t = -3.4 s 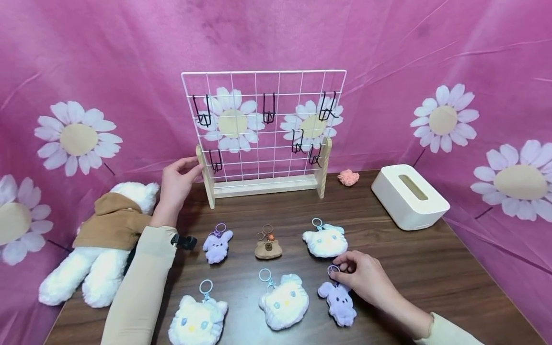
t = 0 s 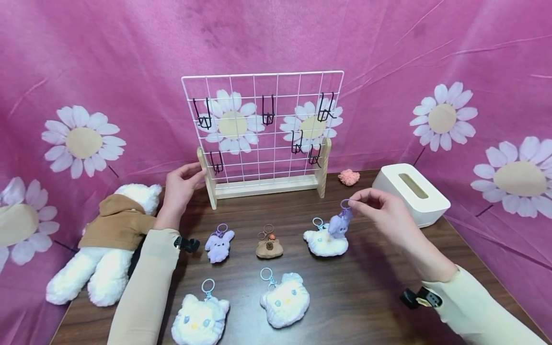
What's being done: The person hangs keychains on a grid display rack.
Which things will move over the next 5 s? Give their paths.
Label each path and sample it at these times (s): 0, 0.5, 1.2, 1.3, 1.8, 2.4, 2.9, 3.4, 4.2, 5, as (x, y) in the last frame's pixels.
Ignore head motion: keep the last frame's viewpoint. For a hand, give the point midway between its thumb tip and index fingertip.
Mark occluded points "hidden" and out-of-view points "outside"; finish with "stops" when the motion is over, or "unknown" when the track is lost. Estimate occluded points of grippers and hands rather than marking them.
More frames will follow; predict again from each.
purple bunny plush keychain: (340, 223) (333, 205) (323, 187) (321, 187) (318, 182) (312, 182) stops
left hand: (207, 166) (208, 169) (212, 183) (213, 184) stops
right hand: (357, 203) (346, 185) (336, 169) (335, 167) (332, 163) (326, 163) (326, 162) (328, 162) (332, 180) (323, 212)

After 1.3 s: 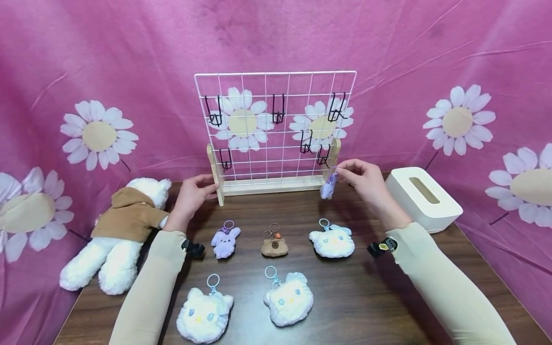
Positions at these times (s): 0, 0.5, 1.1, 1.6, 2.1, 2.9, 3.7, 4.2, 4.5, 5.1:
purple bunny plush keychain: (329, 188) (326, 183) (321, 183) stops
right hand: (344, 168) (341, 164) (335, 164) (335, 163) (337, 163) (340, 181) (330, 213) (330, 219) (330, 223) (332, 224)

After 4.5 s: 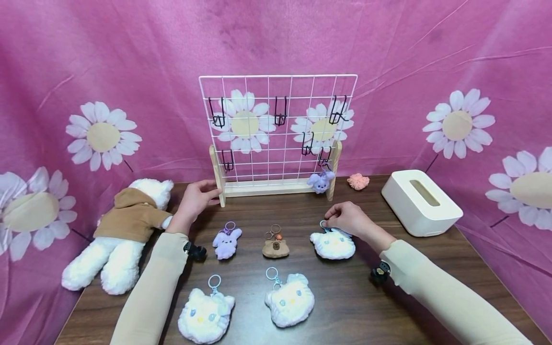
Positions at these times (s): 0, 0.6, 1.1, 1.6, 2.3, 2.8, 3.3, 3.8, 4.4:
white cat plush keychain: (333, 244) (333, 244) (333, 244) (333, 244) (333, 244) (333, 244) (332, 240) (328, 236) (319, 223)
right hand: (331, 224) (333, 226) (334, 227) (334, 225) (336, 226) (335, 220) (333, 211) (331, 208) (327, 200)

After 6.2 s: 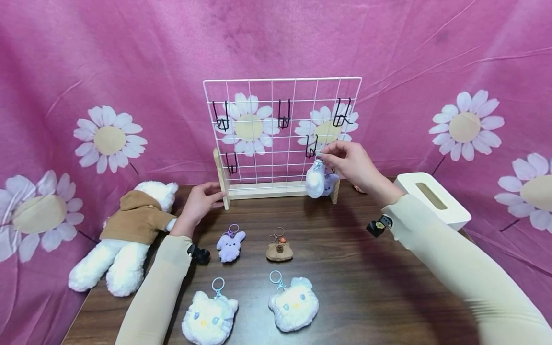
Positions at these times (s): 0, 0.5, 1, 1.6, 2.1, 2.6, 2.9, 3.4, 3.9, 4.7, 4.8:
right hand: (327, 155) (323, 156) (322, 152) (320, 151) (322, 152) (335, 156) (339, 165) (322, 200) (305, 235) (285, 270) (284, 271)

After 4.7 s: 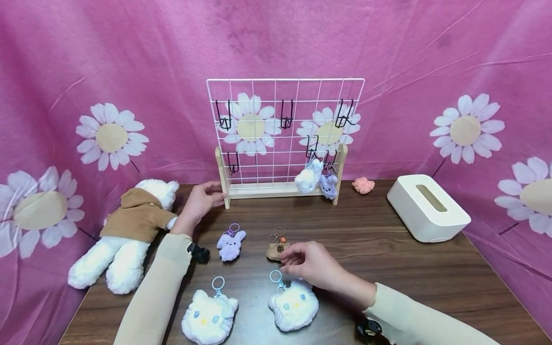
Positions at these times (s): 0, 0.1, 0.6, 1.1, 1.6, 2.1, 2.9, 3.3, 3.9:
white cat plush keychain: (294, 307) (294, 307) (294, 307) (293, 309) (293, 309) (294, 308) (294, 307) (288, 300) (279, 288)
right hand: (285, 270) (284, 271) (279, 279) (280, 281) (281, 282) (282, 282) (280, 274) (280, 271) (274, 262)

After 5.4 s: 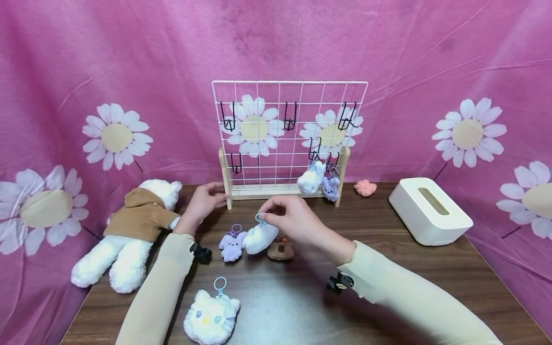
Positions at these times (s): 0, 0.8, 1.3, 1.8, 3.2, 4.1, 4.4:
white cat plush keychain: (260, 238) (252, 223) (248, 213) (242, 204) (238, 197) stops
right hand: (263, 218) (253, 200) (250, 190) (243, 183) (242, 172) (252, 179) (263, 193)

